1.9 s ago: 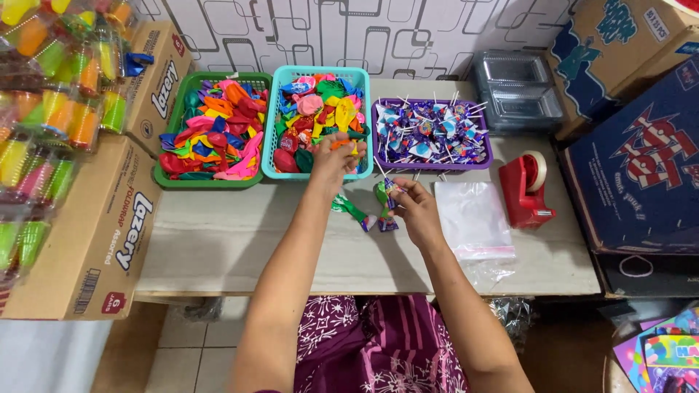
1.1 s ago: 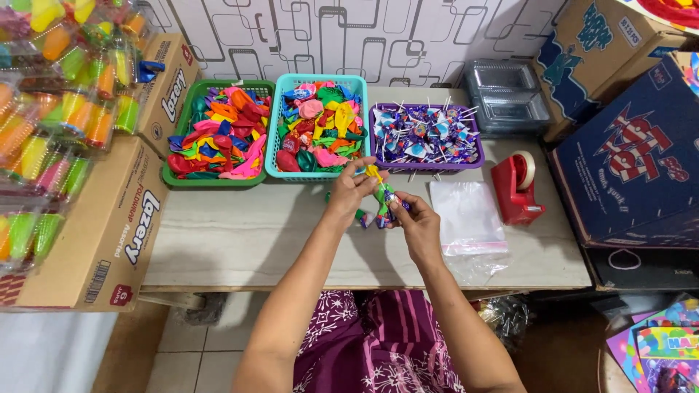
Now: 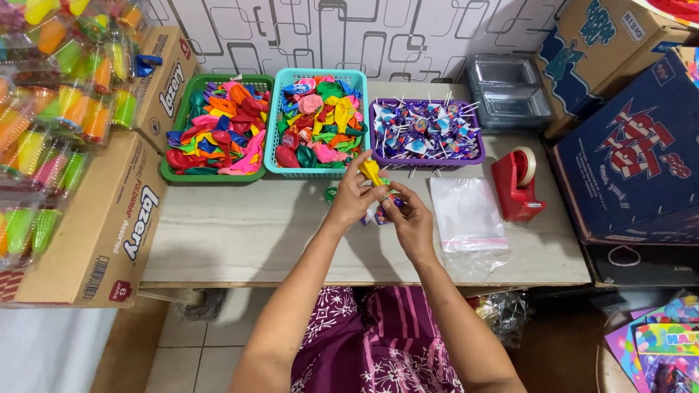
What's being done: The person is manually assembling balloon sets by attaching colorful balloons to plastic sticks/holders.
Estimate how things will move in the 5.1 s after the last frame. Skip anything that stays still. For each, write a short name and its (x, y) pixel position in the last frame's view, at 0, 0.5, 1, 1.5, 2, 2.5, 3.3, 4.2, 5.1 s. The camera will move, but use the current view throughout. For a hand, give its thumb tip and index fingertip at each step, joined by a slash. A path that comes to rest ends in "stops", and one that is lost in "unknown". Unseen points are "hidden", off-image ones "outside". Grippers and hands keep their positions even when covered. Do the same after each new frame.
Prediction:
yellow balloon: (371, 171) (365, 171) (368, 170) (372, 175) (379, 170) (371, 171) (365, 181) (371, 202) (371, 202)
purple-wrapped lollipop: (389, 198) (381, 199) (386, 204) (381, 211) (378, 207) (370, 208) (369, 211) (382, 222) (382, 222)
left hand: (386, 189)/(369, 151) (379, 188)/(358, 148) (371, 192)/(344, 154) (376, 197)/(379, 195) (370, 199)/(374, 200) (371, 200)/(367, 189) (363, 201)/(363, 196) (367, 161)/(372, 150) (377, 153)/(379, 143)
right hand: (386, 202)/(393, 183) (383, 205)/(385, 192) (389, 198)/(391, 186) (387, 203)/(389, 195) (386, 199)/(388, 193) (381, 197)/(380, 194) (372, 207)/(375, 202) (413, 162)/(410, 158) (442, 130)/(440, 126)

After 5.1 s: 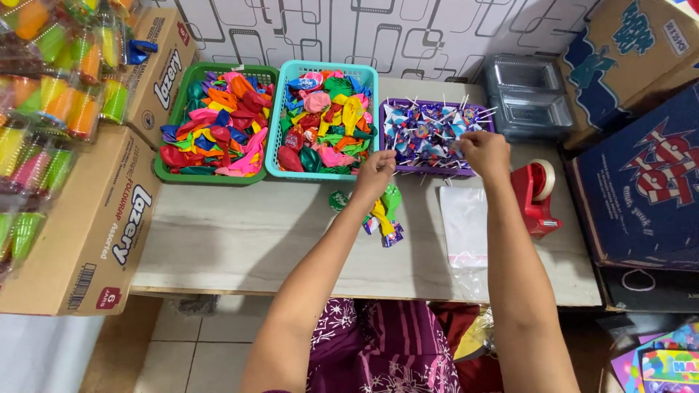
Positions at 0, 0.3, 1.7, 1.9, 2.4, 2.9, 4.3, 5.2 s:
orange balloon: hidden hidden (344, 144) (353, 155) (359, 170) (349, 180) (347, 173) (353, 190)
purple-wrapped lollipop: (455, 147) (431, 173) (381, 198) (379, 199) (371, 212) (363, 215) (358, 217) (357, 224)
left hand: (391, 166)/(394, 155) (412, 181)/(411, 170) (334, 148)/(334, 139) (338, 154)/(338, 146) (354, 173)/(351, 159) (353, 186)/(347, 168) (357, 206)/(333, 165) (353, 214)/(353, 213)
right hand: (462, 144)/(460, 139) (444, 169)/(448, 165) (385, 197)/(385, 192) (384, 198)/(384, 192) (375, 213)/(376, 204) (364, 216)/(365, 207) (358, 217)/(361, 198) (363, 219)/(365, 212)

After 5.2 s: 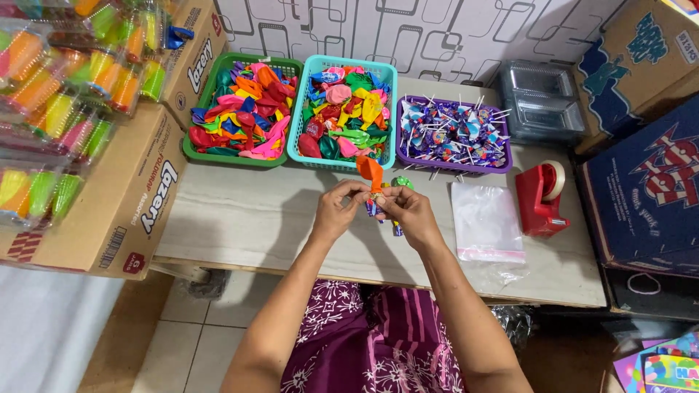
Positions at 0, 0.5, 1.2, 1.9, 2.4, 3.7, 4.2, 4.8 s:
orange balloon: (370, 171) (377, 173) (382, 167) (380, 164) (394, 182) (384, 204) stops
purple-wrapped lollipop: (372, 204) (377, 203) (380, 203) (377, 203) (385, 210) (391, 223) stops
left hand: (370, 193)/(370, 192) (362, 195)/(368, 201) (376, 197)/(373, 188) (371, 193)/(370, 186) (381, 204)/(380, 198) (380, 125)/(387, 118) (384, 127)/(392, 118) (395, 150)/(400, 144)
right hand: (378, 200)/(380, 194) (384, 196)/(384, 193) (391, 190)/(389, 184) (386, 189)/(387, 188) (389, 205)/(392, 200) (442, 122)/(440, 114) (416, 135)/(421, 138) (425, 139)/(426, 144)

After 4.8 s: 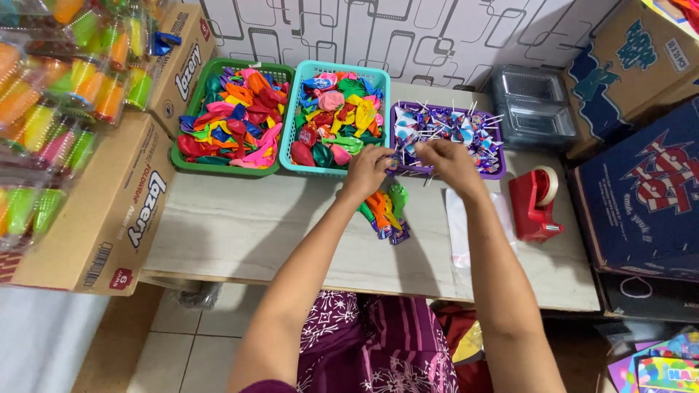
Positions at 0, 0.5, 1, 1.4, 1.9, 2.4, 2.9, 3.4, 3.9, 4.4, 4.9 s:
light green balloon: (348, 144) (343, 147) (346, 126) (353, 140) (368, 162) (371, 166) (372, 171) (382, 166) (390, 165) (392, 160) (384, 167)
purple-wrapped lollipop: (412, 150) (387, 189) (383, 193) (374, 192) (376, 196) (379, 198) (381, 206) (386, 202) (389, 205) (391, 200) (377, 200)
left hand: (388, 160)/(393, 154) (342, 153)/(347, 151) (335, 124)/(337, 126) (351, 144)/(347, 140) (368, 176)/(359, 160) (374, 187)/(358, 162) (381, 196)/(362, 168) (383, 196)/(383, 191) (383, 197)/(382, 198) (385, 197)/(382, 185) (372, 198)/(373, 190)
right hand: (418, 151)/(419, 155) (392, 186)/(392, 185) (387, 191)/(388, 190) (380, 198)/(382, 193) (381, 202)/(384, 196) (381, 203)/(385, 195) (384, 203)/(386, 191) (395, 197)/(396, 195) (396, 196)/(397, 196) (397, 190)/(397, 191) (382, 192)/(388, 193)

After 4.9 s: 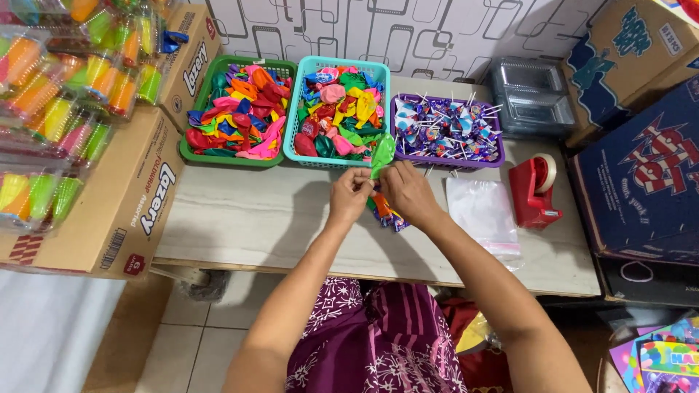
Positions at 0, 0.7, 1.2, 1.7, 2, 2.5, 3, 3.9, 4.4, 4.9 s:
light green balloon: (383, 154) (384, 186) (383, 185) (383, 185) (383, 185) (383, 185) (383, 185) hidden hidden hidden
purple-wrapped lollipop: (377, 187) (387, 214) (393, 215) (393, 215) (393, 215) (393, 215) (393, 215) hidden hidden hidden
dark green balloon: hidden (368, 137) (368, 137) (368, 124) (374, 130) (358, 124) (357, 134) (343, 147) (351, 152) (357, 151)
purple-wrapped lollipop: hidden hidden hidden hidden hidden hidden (429, 116) (381, 183) stops
left hand: (372, 184)/(373, 177) (370, 206)/(370, 195) (352, 137)/(357, 127) (360, 125)/(362, 113) (375, 135)/(372, 109) (358, 132)/(361, 131) (363, 142)/(364, 137) (359, 157)/(352, 152) (376, 172)/(365, 160) (376, 173)/(366, 162)
right hand: (381, 177)/(387, 177) (393, 207)/(395, 203) (381, 139)/(380, 130) (377, 114)/(377, 112) (389, 125)/(389, 124) (426, 130)/(422, 121) (423, 122)/(430, 114) (386, 191)/(390, 178) stops

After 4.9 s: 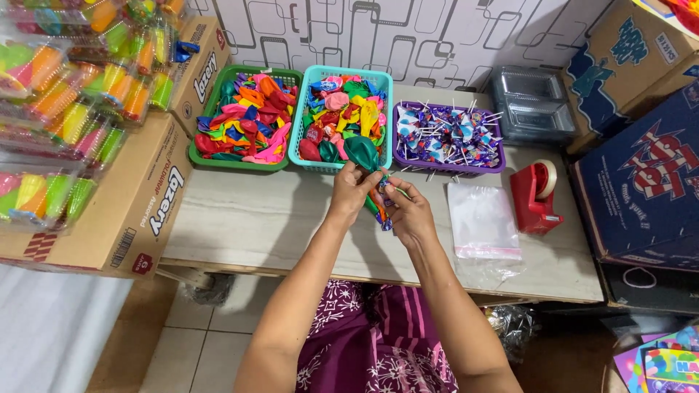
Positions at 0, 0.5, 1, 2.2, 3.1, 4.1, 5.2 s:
dark green balloon: (363, 153) (366, 156) (371, 159) (380, 149) (370, 149) (334, 149) (401, 193)
purple-wrapped lollipop: (386, 183) (394, 182) (395, 187) (391, 188) (366, 194) (337, 187) (393, 221)
left hand: (380, 174)/(371, 163) (392, 179)/(382, 167) (393, 179)/(381, 169) (383, 181)/(383, 178) (363, 188)/(357, 181) (334, 181)/(332, 177) (390, 176)/(391, 166)
right hand: (388, 187)/(391, 180) (389, 184)/(399, 173) (393, 190)/(399, 178) (392, 187)/(392, 182) (372, 181)/(372, 183) (343, 176)/(348, 181) (444, 154)/(444, 149)

